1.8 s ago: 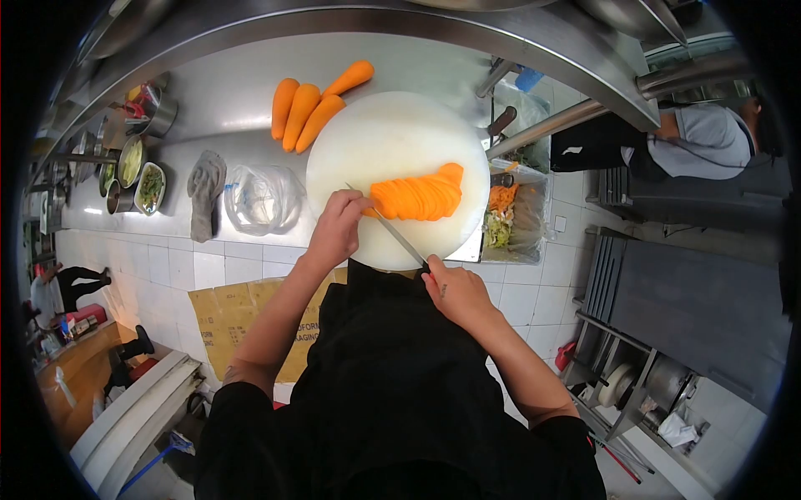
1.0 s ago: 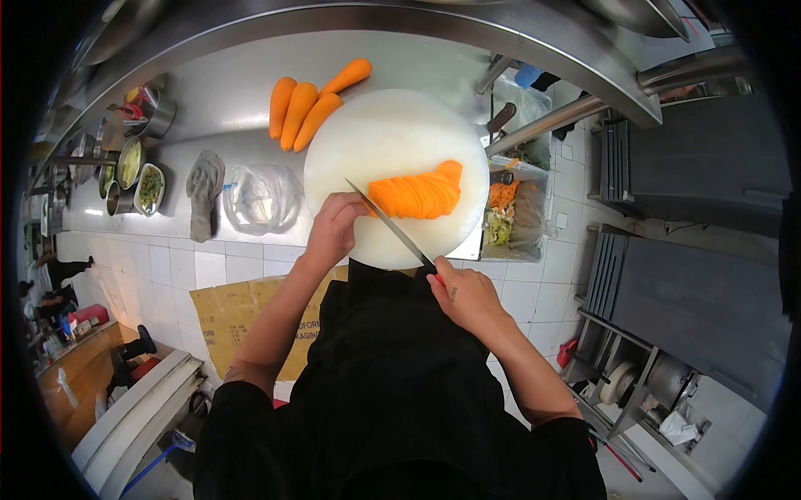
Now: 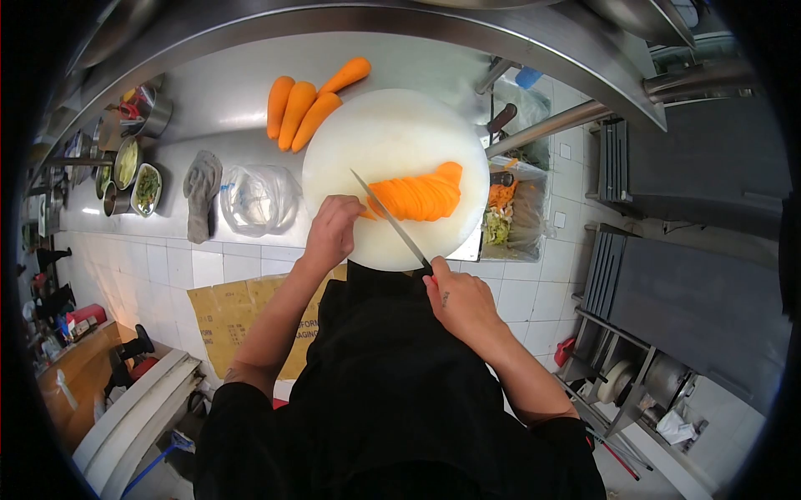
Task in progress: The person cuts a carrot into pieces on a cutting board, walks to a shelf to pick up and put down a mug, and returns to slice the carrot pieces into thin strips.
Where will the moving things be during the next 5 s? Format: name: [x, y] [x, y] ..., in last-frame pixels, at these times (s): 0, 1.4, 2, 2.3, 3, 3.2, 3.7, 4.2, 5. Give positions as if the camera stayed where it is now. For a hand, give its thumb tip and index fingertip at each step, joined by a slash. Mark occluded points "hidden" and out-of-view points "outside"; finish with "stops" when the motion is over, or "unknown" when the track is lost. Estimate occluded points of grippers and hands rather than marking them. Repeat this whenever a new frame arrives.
left hand: [348, 218]/[360, 207] [347, 221]/[362, 214] [347, 221]/[362, 213] [347, 219]/[361, 213] [347, 219]/[362, 214] [347, 219]/[362, 215] [348, 218]/[360, 214] [351, 212]/[365, 192] [344, 225]/[352, 215]
right hand: [429, 280]/[440, 277] [435, 290]/[444, 284] [434, 289]/[442, 280] [431, 281]/[440, 276] [431, 281]/[441, 276] [436, 286]/[444, 279] [422, 277]/[433, 272] [423, 276]/[433, 272] [427, 282]/[425, 265]

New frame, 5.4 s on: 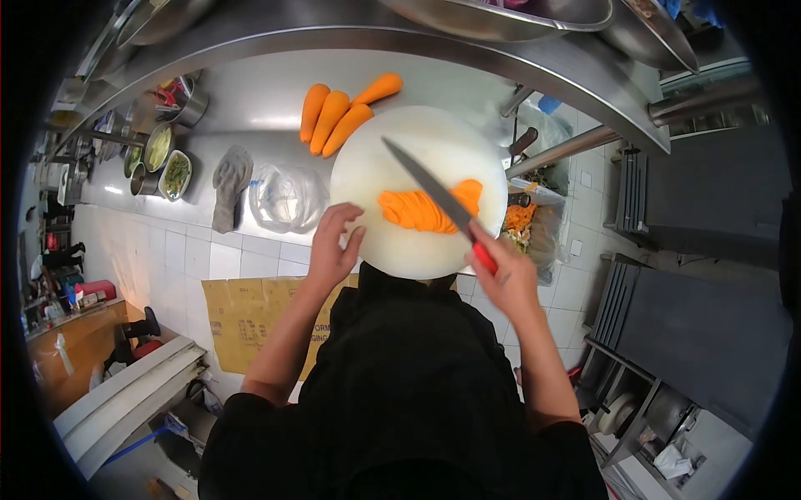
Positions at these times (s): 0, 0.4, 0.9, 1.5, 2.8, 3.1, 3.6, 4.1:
red-handled kitchen knife: [441, 197] [464, 179] [471, 196] [503, 219] [515, 228] [513, 227] [515, 233] [520, 229]
small stack of carrot slices: hidden hidden hidden hidden [399, 224] [377, 175] [378, 139] [380, 140]
left hand: [358, 229]/[358, 212] [387, 218]/[388, 193] [386, 219]/[388, 204] [420, 245]/[427, 191] [386, 231]/[388, 215] [372, 181]/[373, 165] [366, 135]/[366, 124] [352, 161]/[351, 150]
right hand: [470, 257]/[471, 226] [482, 228]/[489, 202] [484, 248]/[492, 223] [502, 268]/[510, 253] [510, 278]/[521, 262] [508, 278]/[520, 262] [510, 283]/[521, 267] [514, 283]/[526, 267]

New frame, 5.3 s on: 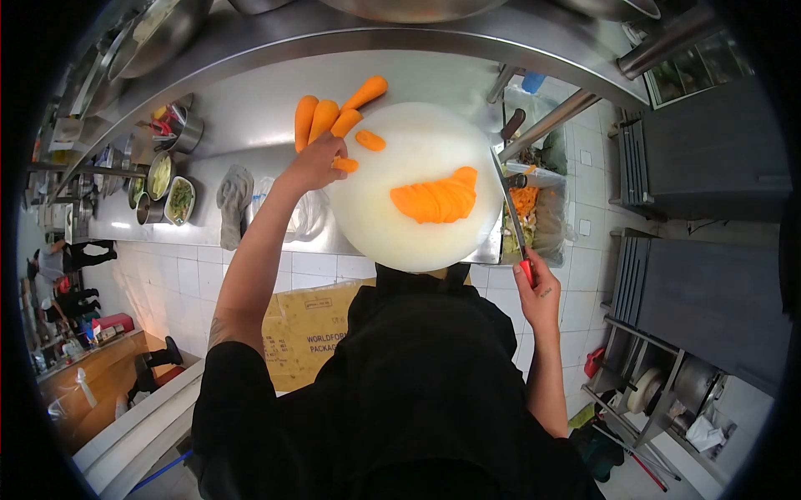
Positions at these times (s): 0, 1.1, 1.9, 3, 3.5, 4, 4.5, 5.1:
red-handled kitchen knife: [514, 214] [519, 214] [518, 214] [514, 214] [467, 231] [484, 222] [483, 219] [491, 222]
small stack of carrot slices: hidden [397, 204] [353, 155] stops
stack of oval carrot slices: hidden hidden hidden [410, 203] [409, 207] [343, 182] stops
left hand: [341, 174]/[340, 157] [391, 212]/[391, 197] [344, 161]/[346, 142] [399, 209]/[406, 191] [398, 211]/[402, 198] [335, 180]/[333, 173] [409, 211]/[425, 193] [408, 217]/[413, 207]
right hand: [516, 268]/[525, 251] [519, 265]/[529, 247] [519, 265]/[528, 250] [517, 268]/[526, 249] [496, 284]/[492, 276] [503, 277]/[502, 267] [503, 276]/[504, 265] [509, 276]/[509, 263]

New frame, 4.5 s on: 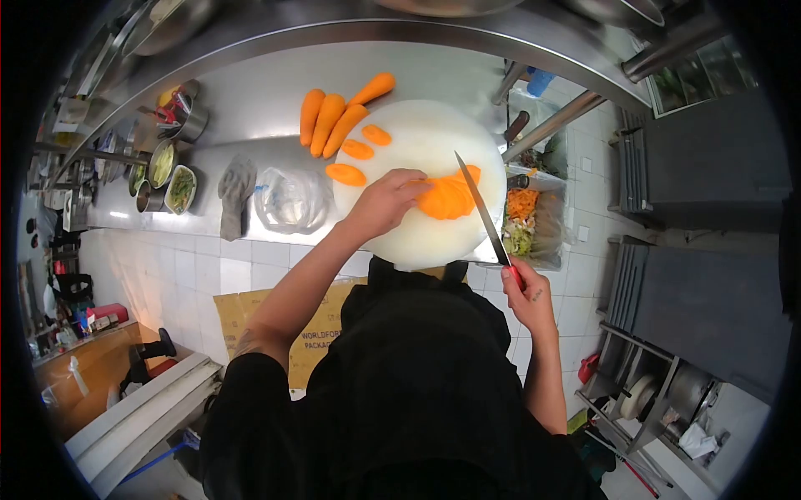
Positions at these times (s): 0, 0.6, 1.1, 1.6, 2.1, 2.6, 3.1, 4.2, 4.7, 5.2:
red-handled kitchen knife: [486, 216] [494, 219] [507, 219] [519, 236] [506, 218] [485, 238] [485, 235] [521, 237] [529, 244] [533, 247]
stack of oval carrot slices: [423, 196] [421, 207] [399, 116] stops
stack of oval carrot slices: hidden hidden hidden hidden [440, 204] [435, 202] [418, 214] [354, 209] stops
stack of oval carrot slices: hidden hidden hidden hidden hidden hidden hidden [446, 203] [434, 121] [434, 122]
left hand: [413, 205]/[429, 188] [411, 211]/[417, 201] [396, 113]/[402, 106] [431, 204]/[447, 185] [428, 208]/[435, 190] [432, 206]/[435, 187] [412, 218]/[411, 204] [439, 209]/[448, 191] [437, 122]/[444, 109] [457, 206]/[472, 181]
right hand: [504, 273]/[505, 262] [509, 274]/[510, 261] [518, 274]/[519, 263] [527, 286]/[530, 275] [523, 273]/[523, 261] [509, 283]/[502, 281] [507, 281]/[502, 278] [531, 289]/[526, 281] [535, 296]/[531, 289] [539, 300]/[534, 292]

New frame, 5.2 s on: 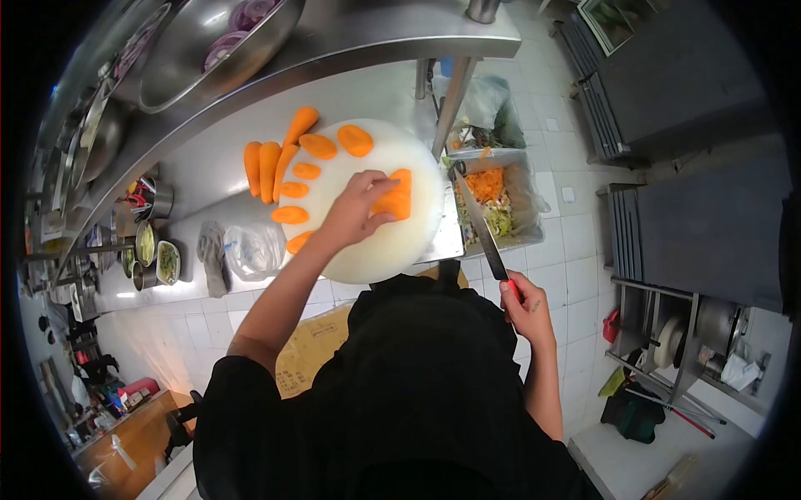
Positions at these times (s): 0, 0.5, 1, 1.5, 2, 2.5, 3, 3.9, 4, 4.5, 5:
red-handled kitchen knife: [483, 232] [457, 229] [448, 238] [434, 227] [430, 206] [423, 210] [414, 215] [487, 212] stops
stack of oval carrot slices: [390, 204] [388, 209] [390, 214] [377, 236] [363, 232] [356, 229] [348, 227] [349, 182] [348, 182] stops
stack of wide carrot slices: hidden hidden [396, 200] [396, 200] [396, 200] [396, 200] [396, 200] [396, 200] [396, 200] [391, 203] [374, 239]
left hand: [390, 216]/[396, 187] [388, 220]/[385, 198] [387, 227]/[386, 207] [364, 250]/[383, 222] [375, 253]/[377, 237] [376, 249]/[374, 235] [356, 241]/[356, 225] [346, 197]/[358, 169] [350, 196]/[357, 167] [394, 214]/[386, 199] [399, 201]/[394, 180]
right hand: [502, 285]/[498, 277] [488, 276]/[485, 270] [477, 283]/[477, 276] [471, 273]/[466, 265] [485, 226]/[478, 222] [478, 235]/[469, 228] [449, 262]/[447, 255] [516, 261]/[515, 254] [516, 262]/[514, 255] [509, 258]/[507, 251] [508, 258]/[505, 248]

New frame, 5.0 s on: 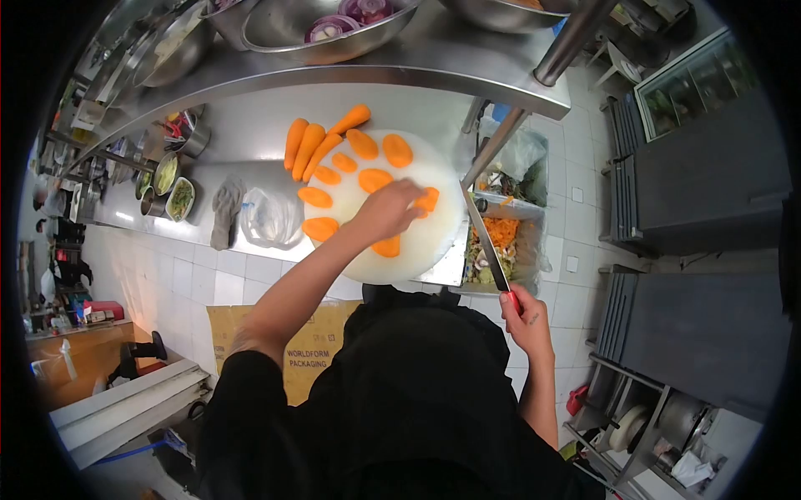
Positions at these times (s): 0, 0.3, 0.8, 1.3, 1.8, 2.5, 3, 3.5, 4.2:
red-handled kitchen knife: [491, 252] [498, 258] [484, 250] [477, 252] [480, 255] [481, 251] [453, 251] [456, 256] [440, 250]
small carrot end piece: [428, 199] [431, 201] [416, 213] [416, 213] [416, 213] hidden hidden hidden hidden
left hand: [421, 217]/[422, 197] [431, 209]/[431, 197] [379, 267]/[382, 244] [389, 258]/[393, 231] [390, 262]/[406, 240] [388, 232]/[397, 223] [385, 258]/[401, 228] [389, 262]/[395, 242] [390, 252]/[397, 234]
right hand: [502, 298]/[502, 289] [506, 308]/[507, 300] [497, 302]/[498, 294] [492, 304]/[493, 294] [494, 306]/[496, 298] [495, 301]/[495, 293] [474, 298]/[477, 290] [475, 302]/[476, 295] [467, 292]/[473, 288]

